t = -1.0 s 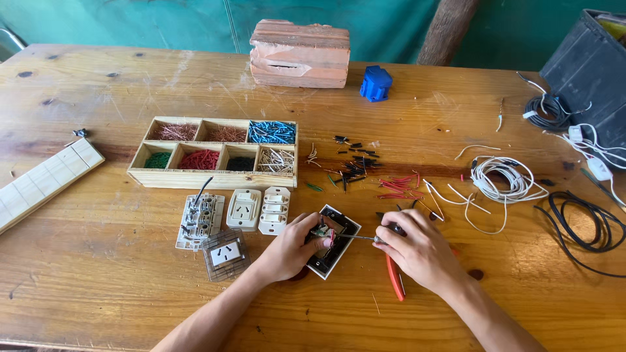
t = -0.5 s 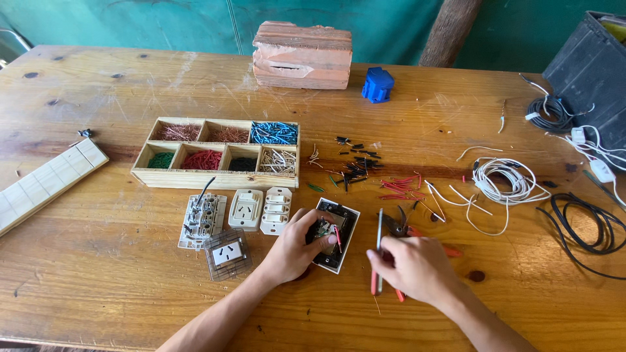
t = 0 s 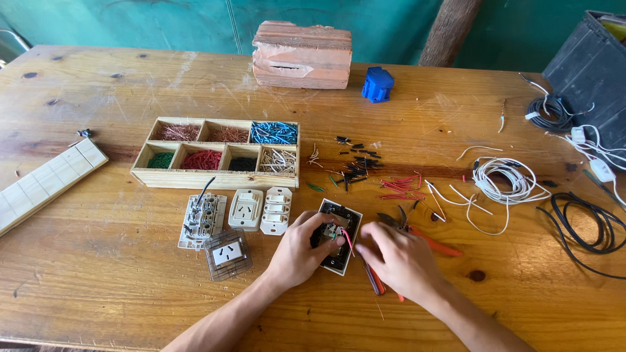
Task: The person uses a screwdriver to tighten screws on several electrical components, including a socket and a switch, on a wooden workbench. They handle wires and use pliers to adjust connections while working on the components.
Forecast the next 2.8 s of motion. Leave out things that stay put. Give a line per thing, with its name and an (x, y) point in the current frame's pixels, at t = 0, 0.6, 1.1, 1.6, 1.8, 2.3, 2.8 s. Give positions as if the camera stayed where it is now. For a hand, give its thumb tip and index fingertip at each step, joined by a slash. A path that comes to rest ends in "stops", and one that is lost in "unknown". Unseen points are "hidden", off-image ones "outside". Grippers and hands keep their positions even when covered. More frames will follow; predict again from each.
short red wire: (348, 242) (360, 235) (378, 201) (399, 198) (395, 196) stops
right hand: (357, 246)/(365, 238) (359, 234)/(359, 230) (394, 212)/(396, 207) (411, 207)/(414, 201) (403, 210)/(407, 204) (371, 254)/(371, 250) (407, 234)/(415, 220)

